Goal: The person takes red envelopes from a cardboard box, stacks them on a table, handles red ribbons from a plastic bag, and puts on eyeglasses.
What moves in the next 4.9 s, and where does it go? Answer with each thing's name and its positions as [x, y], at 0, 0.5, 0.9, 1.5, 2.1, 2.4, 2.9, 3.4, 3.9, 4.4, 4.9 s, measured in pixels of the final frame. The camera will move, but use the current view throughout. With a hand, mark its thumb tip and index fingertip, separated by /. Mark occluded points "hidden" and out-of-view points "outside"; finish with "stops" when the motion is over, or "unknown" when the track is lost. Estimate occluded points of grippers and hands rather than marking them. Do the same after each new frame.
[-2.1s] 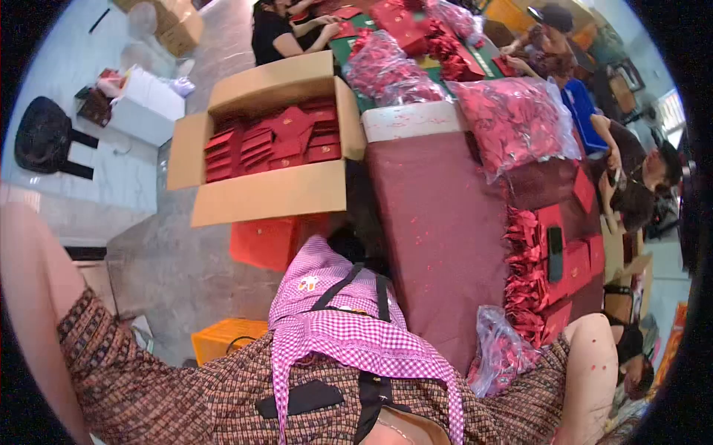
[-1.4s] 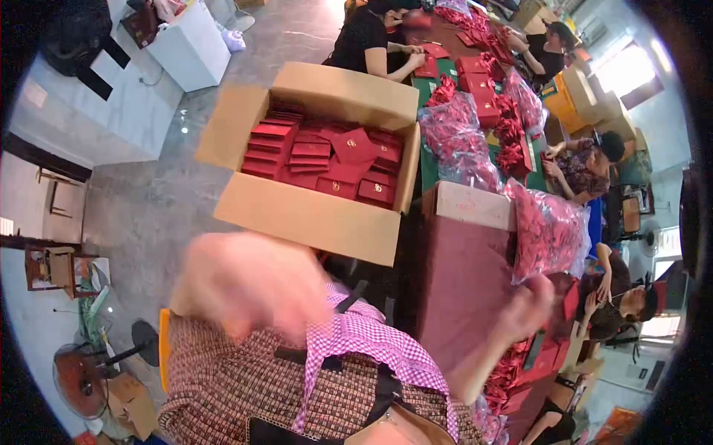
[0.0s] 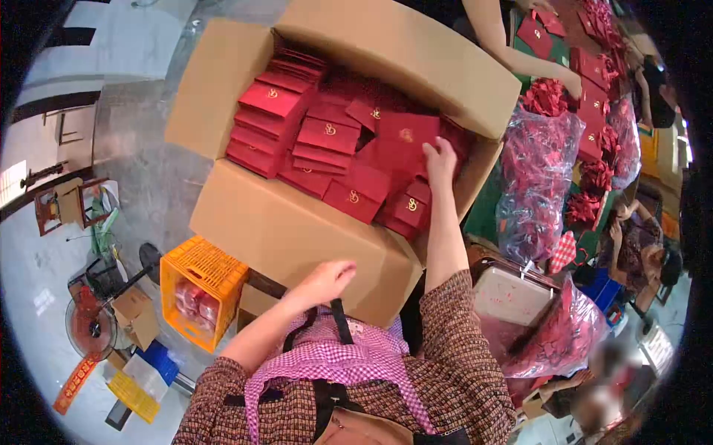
stack of red envelopes: [356, 194] [364, 191] [374, 198] [385, 202] [368, 220] [346, 242] [337, 204] [297, 206] [289, 208] stops
left hand: [352, 274]/[353, 266] [339, 191]/[331, 183] [342, 196]/[331, 185] [355, 195]/[359, 191] [335, 198]/[340, 194] [353, 199]/[359, 203] [318, 207]/[326, 200] [279, 211]/[283, 200] [274, 215]/[276, 203] [274, 222]/[276, 209] [274, 219]/[277, 209]
right hand: [426, 144]/[436, 137] [376, 205]/[383, 202] [388, 207]/[397, 201] [405, 211]/[407, 199] [418, 211]/[415, 198] [363, 228]/[363, 217] [395, 184]/[401, 167] [428, 173]/[431, 167] [369, 192]/[366, 191] [354, 201]/[355, 195] [374, 205]/[374, 203]

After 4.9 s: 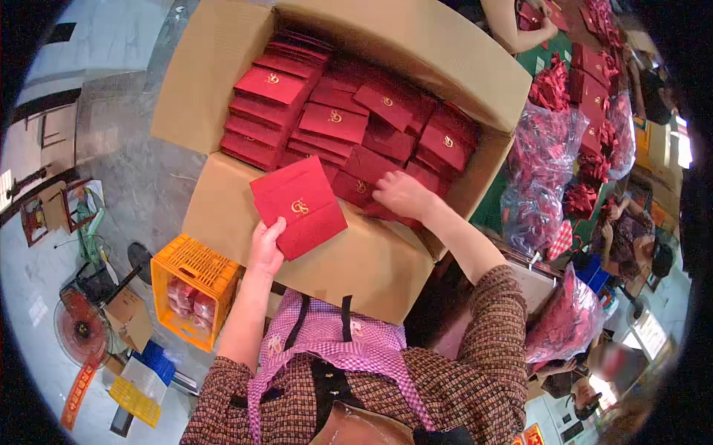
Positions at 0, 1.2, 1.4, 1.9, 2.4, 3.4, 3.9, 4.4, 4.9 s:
stack of red envelopes: [299, 207] [341, 222] [317, 229] [298, 215] [292, 220] [306, 217] [309, 206] [328, 197] [299, 200]
left hand: [281, 219]/[283, 207] [322, 245]/[322, 221] [311, 248]/[292, 199] [292, 233]/[287, 216] [282, 240]/[274, 223] [296, 232]/[289, 216] [302, 225]/[291, 207] [299, 230]/[298, 213] [290, 219]/[283, 205]
right hand: [386, 199]/[386, 197] [371, 235]/[369, 174] [322, 248]/[339, 202] [380, 176]/[392, 155] [387, 197]/[386, 187] [392, 206]/[396, 197] [429, 210]/[433, 207] [354, 228]/[352, 229] [347, 228]/[348, 234]

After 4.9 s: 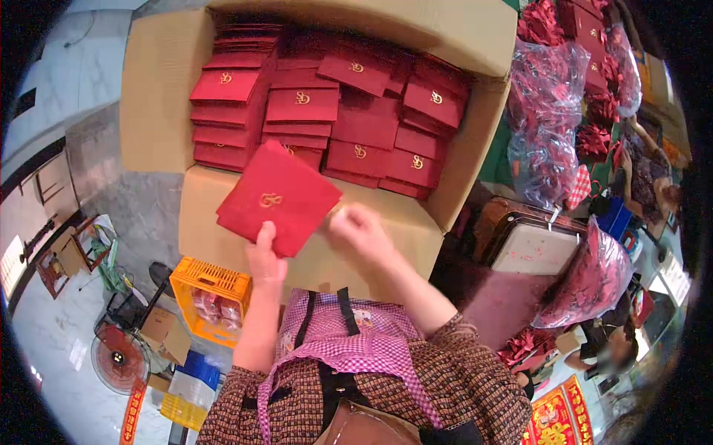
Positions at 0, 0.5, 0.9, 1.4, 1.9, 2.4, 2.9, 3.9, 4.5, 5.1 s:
stack of red envelopes: [277, 199] [276, 211] [279, 211] [287, 212] [285, 212] [281, 206] [285, 210] [283, 212] [279, 218] [354, 256]
left hand: [270, 222]/[263, 207] [267, 232]/[259, 216] [271, 232]/[262, 216] [278, 235]/[269, 217] [278, 236]/[270, 219] [289, 227]/[282, 212] [281, 233]/[270, 218] [277, 236]/[265, 219] [274, 241]/[265, 222] [338, 302]/[330, 261]
right hand: [333, 220]/[337, 225] [377, 154]/[382, 128] [383, 154]/[394, 133] [378, 159]/[381, 147] [384, 177]/[381, 160] [358, 225]/[357, 208] [356, 214]/[357, 212] [380, 157]/[382, 148] [421, 159]/[424, 147] [367, 293]/[370, 285]

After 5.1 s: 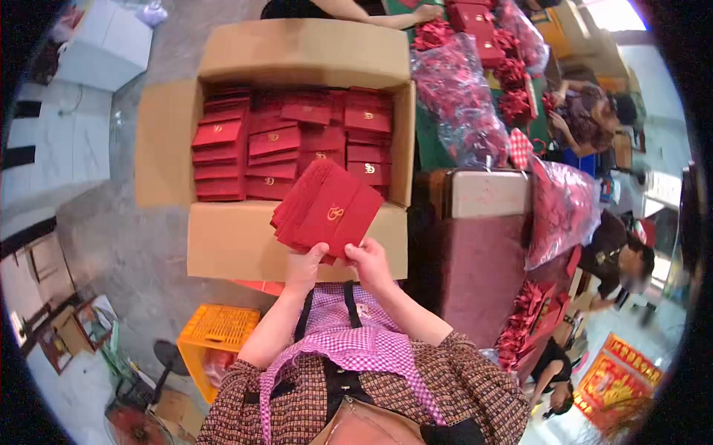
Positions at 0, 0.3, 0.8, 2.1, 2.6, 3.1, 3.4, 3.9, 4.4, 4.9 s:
stack of red envelopes: [328, 211] [354, 221] [493, 276] [490, 269] [490, 266] [491, 268] [488, 274] [506, 261] [500, 259] [510, 262]
left hand: [323, 242]/[312, 221] [358, 251]/[348, 226] [501, 308]/[511, 283] [506, 280]/[523, 260] [515, 287]/[523, 251] [525, 257]/[526, 258] [533, 252]/[524, 258] [546, 249]/[546, 239] [414, 259]/[412, 259] [322, 229]/[324, 227]
right hand: [348, 245]/[348, 241] [405, 269]/[412, 263] [537, 324]/[565, 296] [532, 309]/[537, 291] [526, 290]/[534, 290] [525, 292]/[531, 288] [511, 310]/[532, 285] [519, 289]/[530, 289] [491, 280]/[515, 266] [505, 258]/[528, 250]

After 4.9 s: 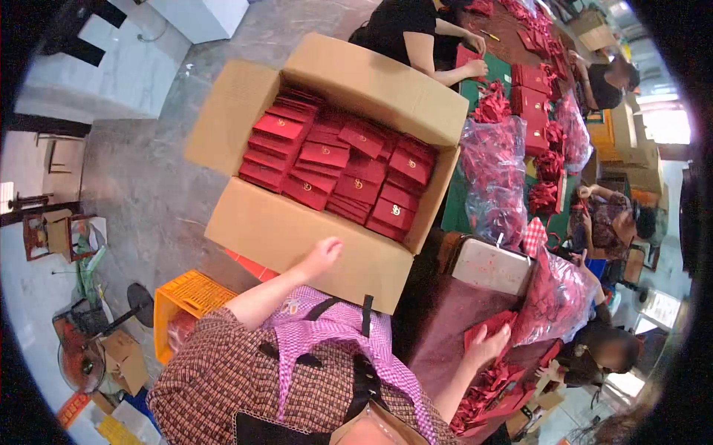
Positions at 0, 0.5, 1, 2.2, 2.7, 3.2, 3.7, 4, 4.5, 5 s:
stack of red envelopes: [363, 137] [363, 137] [351, 163] [296, 193] [282, 204] [277, 206] [281, 203] [283, 202] [293, 206] [287, 210]
left hand: [341, 245]/[343, 244] [317, 227]/[320, 227] [321, 176]/[323, 176] [282, 195]/[286, 194] [266, 209]/[267, 205] [262, 211]/[264, 206] [265, 207]/[268, 203] [267, 205]/[269, 201] [280, 206]/[280, 202] [268, 212]/[269, 210]
right hand: [486, 325]/[509, 324] [373, 154]/[370, 162] [367, 177]/[366, 178] [323, 203]/[331, 209] [342, 167]/[346, 172] [348, 179]/[351, 181] [351, 177]/[352, 169] [348, 192]/[354, 179] [320, 219]/[319, 205] [359, 133]/[358, 138]

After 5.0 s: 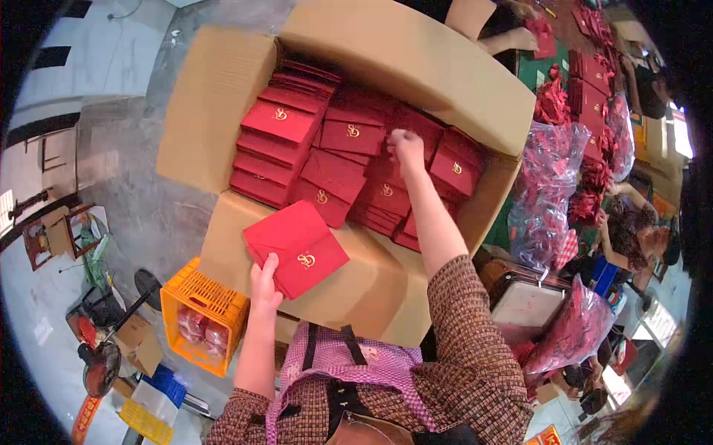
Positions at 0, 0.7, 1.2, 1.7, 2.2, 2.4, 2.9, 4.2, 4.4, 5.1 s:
stack of red envelopes: [296, 248] [296, 247] [295, 247] [296, 247] [297, 245] [296, 246] [296, 245] [403, 201] [442, 214] [454, 234]
bunch of red envelopes: [354, 131] [371, 120] [366, 110] [365, 108] [368, 106] [368, 105] [370, 106] [492, 212] [496, 227] [488, 248]
left hand: [272, 253]/[273, 242] [271, 254]/[273, 242] [270, 253]/[272, 242] [271, 253]/[273, 244] [272, 253]/[274, 243] [272, 252]/[273, 241] [273, 252]/[273, 243] [386, 216]/[369, 186] [431, 229]/[416, 202] [470, 261]/[454, 234]
right hand: [394, 128]/[391, 133] [396, 141]/[395, 139] [387, 110]/[388, 111] [385, 108]/[389, 110] [392, 100]/[392, 103] [391, 99]/[388, 101] [391, 99]/[387, 99] [493, 231]/[497, 203] [498, 238]/[500, 208] [477, 251]/[485, 223]

